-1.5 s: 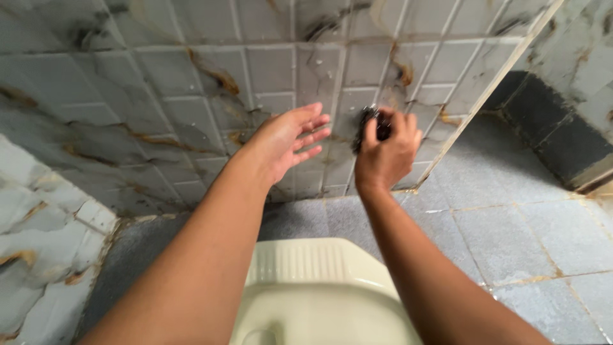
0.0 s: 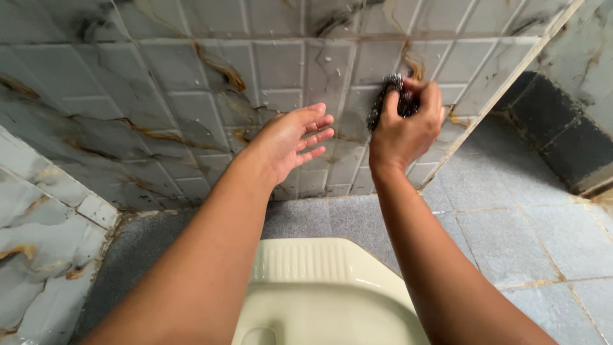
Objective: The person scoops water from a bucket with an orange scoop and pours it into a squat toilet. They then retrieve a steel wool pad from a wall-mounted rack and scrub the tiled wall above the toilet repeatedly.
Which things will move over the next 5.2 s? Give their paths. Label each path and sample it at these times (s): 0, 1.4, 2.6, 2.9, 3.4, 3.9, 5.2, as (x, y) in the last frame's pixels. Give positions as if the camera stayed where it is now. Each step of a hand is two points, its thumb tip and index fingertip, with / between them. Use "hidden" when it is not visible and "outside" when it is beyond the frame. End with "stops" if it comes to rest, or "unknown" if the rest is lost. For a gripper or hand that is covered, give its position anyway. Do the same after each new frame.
steel wool pad: (393, 101) (380, 125) (373, 125) (389, 107) (399, 112) (383, 124) (366, 153)
left hand: (322, 109)/(325, 111) (319, 104)/(324, 107) (324, 109)/(329, 109) (321, 112)/(325, 114) (330, 114)/(333, 115) (335, 112)/(337, 113) (351, 133)/(356, 139)
right hand: (395, 94)/(405, 92) (384, 107)/(393, 97) (375, 112)/(383, 104) (395, 87)/(407, 88) (411, 94)/(423, 105) (399, 92)/(407, 103) (383, 112)/(376, 121)

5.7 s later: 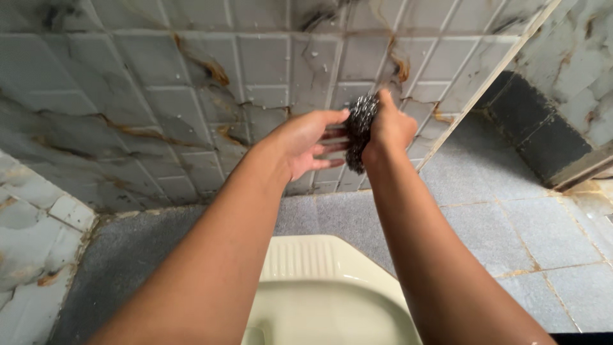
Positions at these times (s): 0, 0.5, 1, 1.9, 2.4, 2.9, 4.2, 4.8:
steel wool pad: (361, 125) (355, 104) (353, 87) (359, 70) (351, 87) (343, 109) (366, 112) (392, 88)
left hand: (350, 109)/(354, 119) (328, 116)/(335, 121) (307, 130)/(312, 134) (308, 117)/(313, 121) (310, 119)/(313, 124) (312, 117)/(316, 120) (307, 118)/(312, 121) (315, 116)/(318, 119)
right hand: (387, 82)/(378, 95) (361, 95)/(375, 101) (358, 73)/(367, 69) (360, 67)/(371, 66) (355, 78)/(363, 78) (354, 89)/(359, 90) (374, 97)/(382, 99) (394, 73)/(400, 78)

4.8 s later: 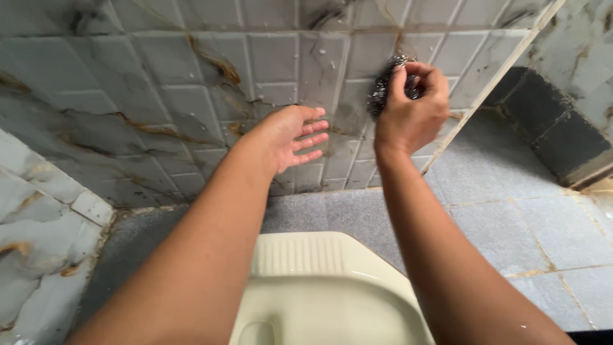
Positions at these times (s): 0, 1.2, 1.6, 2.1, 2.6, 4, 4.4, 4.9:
steel wool pad: (393, 86) (373, 99) (337, 111) (359, 123) (382, 125) (337, 148) (345, 145) (340, 159)
left hand: (318, 115)/(321, 118) (314, 109)/(319, 111) (303, 118)/(307, 120) (307, 117)/(311, 120) (309, 115)/(314, 117) (306, 117)/(312, 118) (305, 118)/(310, 121) (311, 122)/(315, 124)
right hand: (394, 71)/(400, 76) (384, 80)/(389, 85) (349, 100)/(356, 97) (381, 113)/(388, 112) (397, 112)/(403, 114) (352, 124)/(357, 126) (364, 121)/(367, 123) (362, 133)/(362, 132)

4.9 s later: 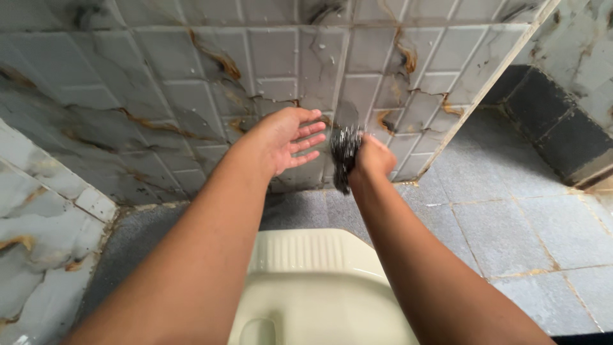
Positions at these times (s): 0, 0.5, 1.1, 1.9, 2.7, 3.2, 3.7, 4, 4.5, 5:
steel wool pad: (345, 152) (342, 157) (337, 158) (353, 142) (358, 135) (356, 139) (360, 148) (361, 147) (361, 137) (345, 139)
left hand: (315, 113)/(319, 116) (309, 115)/(312, 117) (304, 117)/(307, 120) (309, 121)/(310, 125) (312, 123)/(318, 124) (312, 127)/(317, 129) (322, 119)/(325, 122) (319, 121)/(322, 124) (319, 120)/(324, 123) (310, 122)/(315, 124)
right hand: (367, 126)/(366, 125) (362, 133)/(362, 133) (354, 138)/(354, 138) (371, 128)/(370, 130) (376, 116)/(372, 120) (376, 117)/(374, 120) (377, 125)/(369, 127) (382, 120)/(375, 122) (376, 117)/(372, 122) (367, 120)/(364, 125)

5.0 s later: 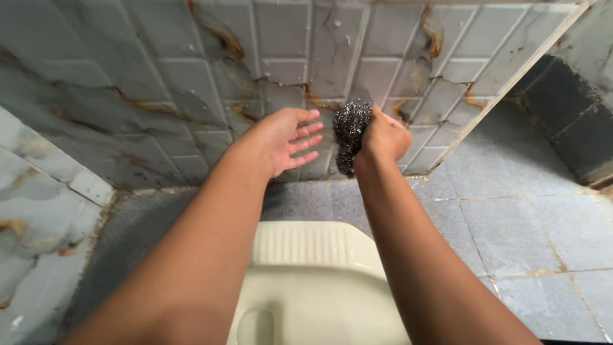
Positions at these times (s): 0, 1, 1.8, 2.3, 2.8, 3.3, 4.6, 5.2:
steel wool pad: (351, 129) (353, 146) (362, 151) (363, 144) (343, 131) (337, 137) (336, 133) (329, 135)
left hand: (315, 111)/(320, 113) (322, 114)/(327, 117) (316, 111)/(322, 113) (321, 109)/(324, 113) (316, 108)/(319, 112) (314, 112)/(317, 115) (334, 108)/(334, 112) (306, 122)/(312, 118)
right hand: (376, 109)/(373, 115) (374, 116)/(370, 120) (386, 131)/(386, 133) (388, 121)/(389, 127) (353, 113)/(370, 113) (354, 114)/(356, 119) (353, 104)/(342, 107) (358, 111)/(352, 120)

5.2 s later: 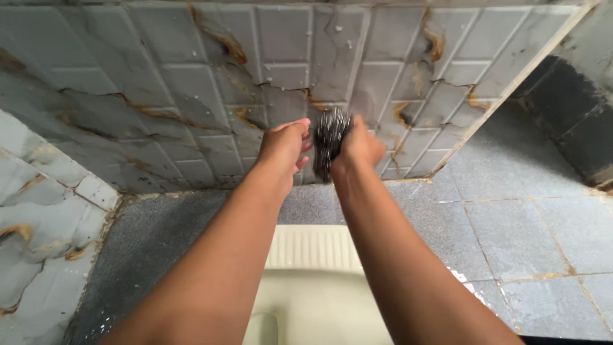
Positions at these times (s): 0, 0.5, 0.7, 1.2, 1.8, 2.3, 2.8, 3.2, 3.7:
steel wool pad: (329, 138) (330, 148) (329, 146) (329, 166) (342, 145) (358, 136) (354, 143) (353, 140) (354, 150)
left hand: (307, 125)/(313, 121) (304, 119)/(306, 123) (305, 121)/(309, 121) (302, 116)/(307, 114) (301, 120)/(306, 112) (306, 124)/(311, 115) (313, 117)/(319, 111) (316, 113)/(320, 114) (318, 113)/(320, 111)
right hand: (359, 114)/(353, 123) (351, 123)/(345, 131) (349, 126)/(346, 133) (352, 134)/(351, 138) (366, 130)/(363, 133) (379, 124)/(376, 127) (379, 125)/(376, 127) (376, 118)/(374, 121) (380, 126)/(380, 131)

